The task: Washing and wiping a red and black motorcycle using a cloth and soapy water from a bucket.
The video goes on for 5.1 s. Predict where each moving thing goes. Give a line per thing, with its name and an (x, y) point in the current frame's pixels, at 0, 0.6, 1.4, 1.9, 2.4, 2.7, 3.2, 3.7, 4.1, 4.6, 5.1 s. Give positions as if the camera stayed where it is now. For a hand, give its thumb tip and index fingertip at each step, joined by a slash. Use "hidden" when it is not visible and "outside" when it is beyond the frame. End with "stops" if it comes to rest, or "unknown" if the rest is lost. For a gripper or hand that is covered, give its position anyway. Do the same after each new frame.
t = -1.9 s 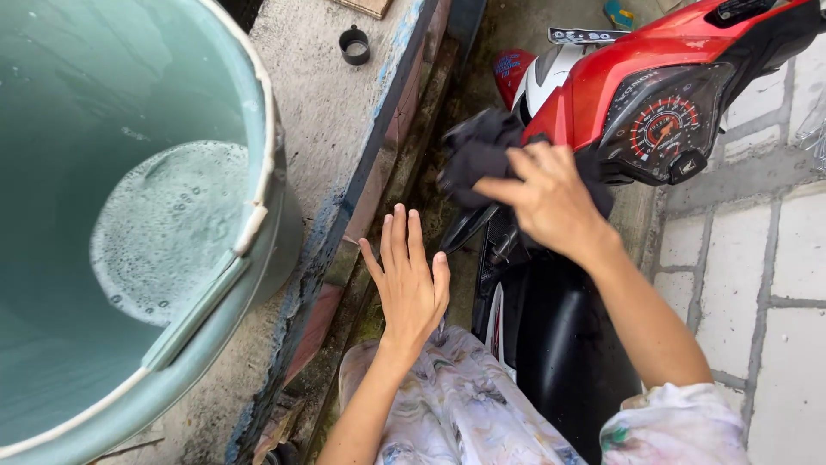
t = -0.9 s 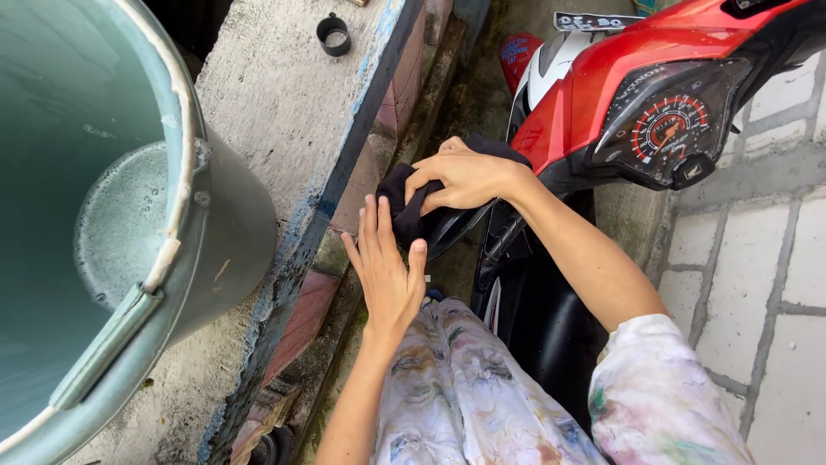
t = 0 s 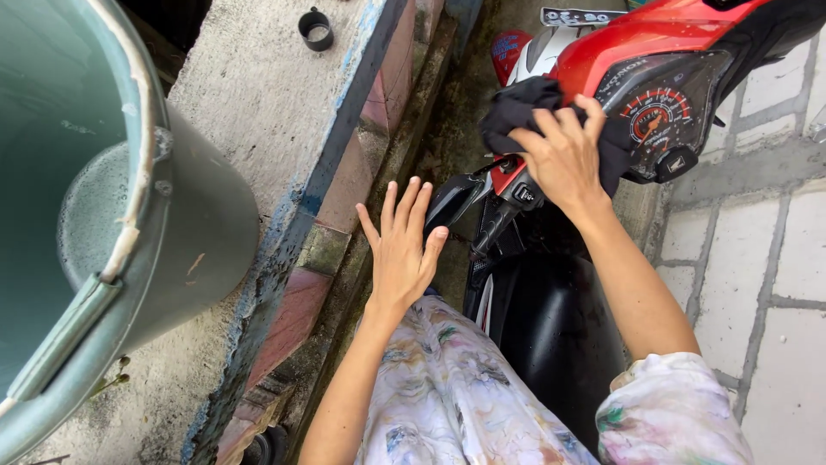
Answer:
black cloth: (545, 123) (538, 214) (511, 238) (559, 260) (530, 265) (548, 267) (596, 233) (591, 235) (616, 235) (679, 223) (658, 213)
left hand: (444, 227)/(424, 185) (474, 248)/(463, 203) (497, 246)/(505, 204) (504, 247)/(510, 206) (508, 249)/(512, 210) (509, 250)/(512, 214) (506, 250)/(515, 220) (516, 261)/(526, 232) (542, 255)/(556, 225) (561, 239)/(580, 210) (588, 236)/(612, 210)
right hand: (520, 155)/(514, 138) (513, 252)/(514, 234) (472, 241)/(476, 223) (547, 264)/(558, 261) (535, 251)/(538, 246) (573, 256)/(578, 249) (580, 243)/(589, 239) (612, 223)/(613, 227) (614, 234)/(622, 240) (672, 224)/(677, 229) (651, 204)/(664, 205)

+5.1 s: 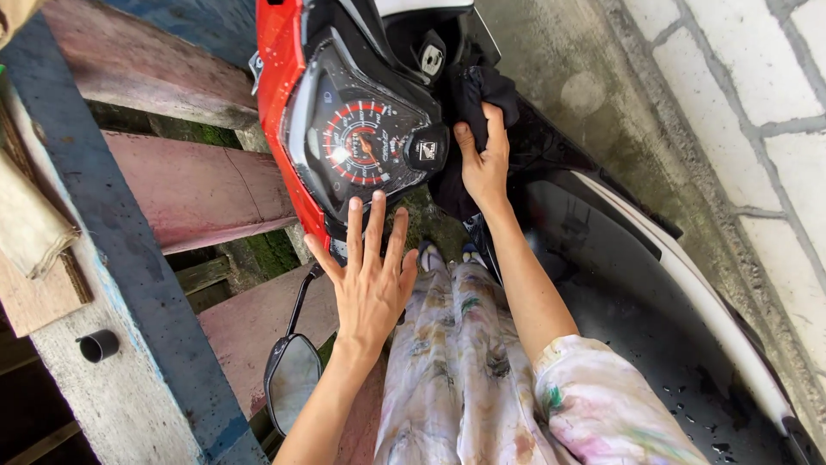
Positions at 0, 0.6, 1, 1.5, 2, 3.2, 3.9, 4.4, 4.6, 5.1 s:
black cloth: (478, 119) (486, 79) (454, 66) (479, 133) (487, 89) (490, 77) (507, 90) (497, 95) (493, 97) (488, 69)
left hand: (411, 252)/(400, 211) (430, 225)/(423, 180) (429, 235)/(418, 190) (432, 234)/(417, 187) (437, 233)/(426, 190) (445, 238)/(427, 195) (441, 241)/(422, 200) (430, 238)/(417, 194) (430, 240)/(418, 196) (435, 254)/(425, 215)
right hand: (458, 121)/(475, 101) (479, 99)/(486, 84) (448, 99)/(450, 73) (473, 142)/(479, 126) (466, 116)/(478, 95) (453, 86)/(472, 46) (455, 90)/(448, 72) unknown

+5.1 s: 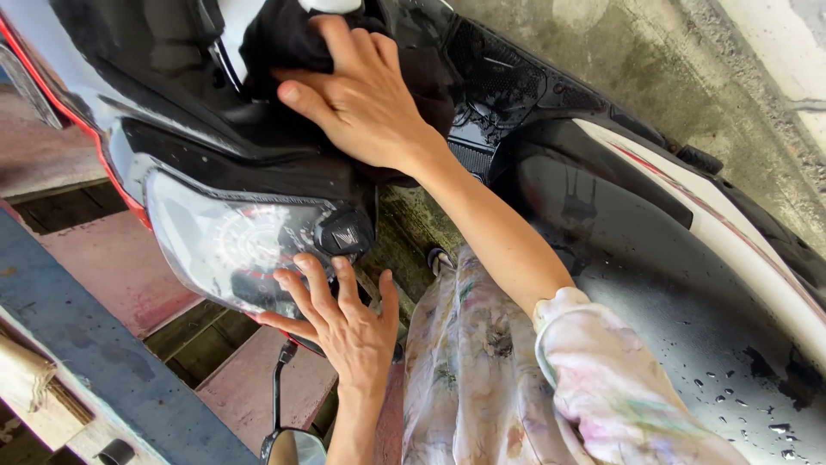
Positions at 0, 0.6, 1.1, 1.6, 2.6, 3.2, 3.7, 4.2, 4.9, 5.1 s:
black cloth: (346, 58) (378, 90) (394, 85) (417, 123) (407, 131) (393, 163) (380, 165) (395, 194) (302, 288) (150, 318)
left hand: (384, 275)/(334, 259) (384, 274)/(340, 259) (380, 268)/(332, 252) (374, 271)/(329, 240) (362, 307)/(326, 270) (358, 304)/(320, 272) (353, 301)/(315, 268) (322, 327)/(263, 300) (266, 406)/(197, 393) (267, 413)/(199, 395)
right hand: (284, 98)/(281, 64) (335, 102)/(348, 101) (381, 94)/(389, 74) (396, 125)/(403, 104) (395, 130)/(400, 113) (379, 158)/(379, 145) (366, 170)/(363, 157) (373, 240)/(393, 218) (298, 314)/(294, 310) (194, 359)/(168, 359)

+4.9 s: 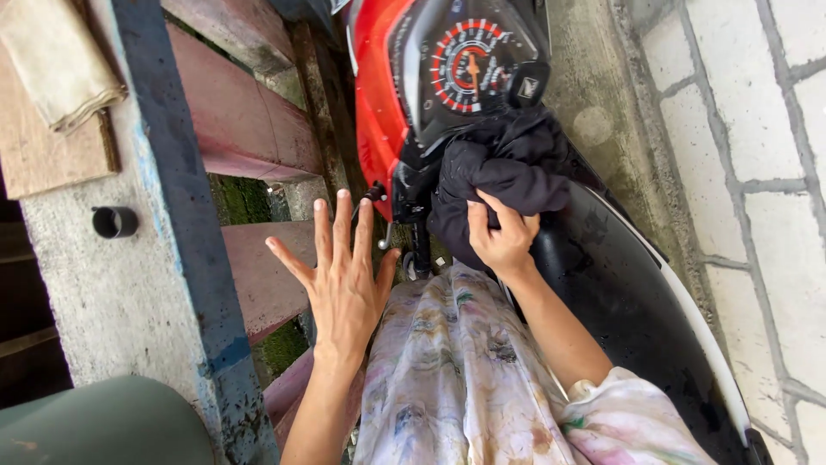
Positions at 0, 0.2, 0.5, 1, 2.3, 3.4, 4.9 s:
black cloth: (501, 174) (450, 108) (383, 51) (337, 109) (356, 9) outside outside
left hand: (395, 251)/(364, 201) (390, 258)/(361, 204) (376, 261)/(346, 205) (310, 214)/(283, 180) (312, 163)/(282, 145) (378, 48)/outside outside
right hand: (471, 195)/(475, 189) (415, 166)/(412, 148) (351, 135)/(350, 103) (334, 166)/(325, 149) (310, 60)/(336, 21) outside outside

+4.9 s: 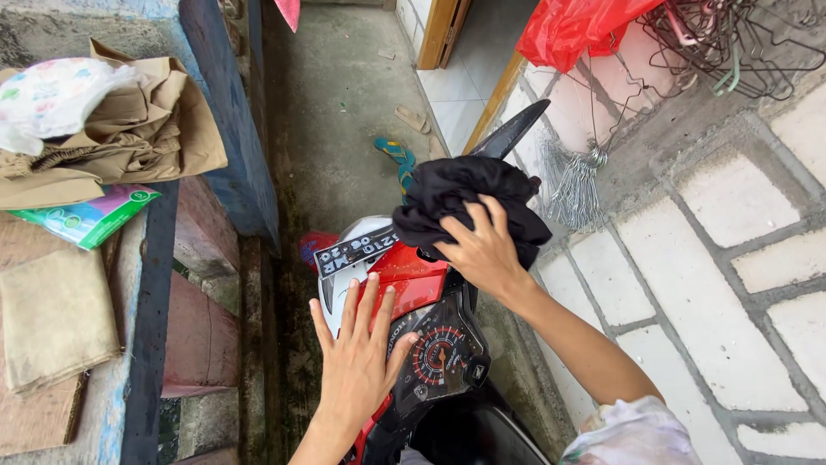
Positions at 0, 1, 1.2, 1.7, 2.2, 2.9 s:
black cloth: (467, 204) (540, 177) (535, 167) (529, 213) (522, 245) (354, 337)
left hand: (415, 335)/(386, 287) (410, 346)/(381, 299) (400, 349)/(371, 303) (410, 357)/(382, 310) (393, 392)/(361, 341) outside
right hand: (444, 247)/(443, 241) (477, 175)/(492, 166) (504, 171)/(516, 175) (558, 198)/(545, 208) (508, 252)/(525, 253) (341, 380)/(361, 355)

